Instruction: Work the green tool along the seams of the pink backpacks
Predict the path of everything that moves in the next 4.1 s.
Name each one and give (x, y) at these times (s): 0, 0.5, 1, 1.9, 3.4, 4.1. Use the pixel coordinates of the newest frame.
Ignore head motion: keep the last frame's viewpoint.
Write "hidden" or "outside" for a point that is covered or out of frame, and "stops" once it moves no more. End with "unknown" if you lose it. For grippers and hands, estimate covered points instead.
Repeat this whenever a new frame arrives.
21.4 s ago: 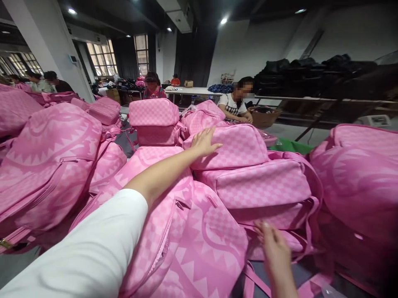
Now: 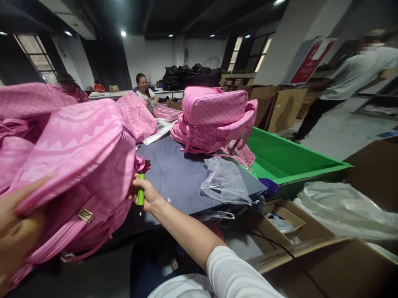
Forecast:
green tool: (141, 190) (147, 208) (153, 227) (207, 225) (197, 197) (201, 197)
pink checkered backpack: (78, 178) (236, 256) (175, 220) (169, 215) (175, 190) (175, 221)

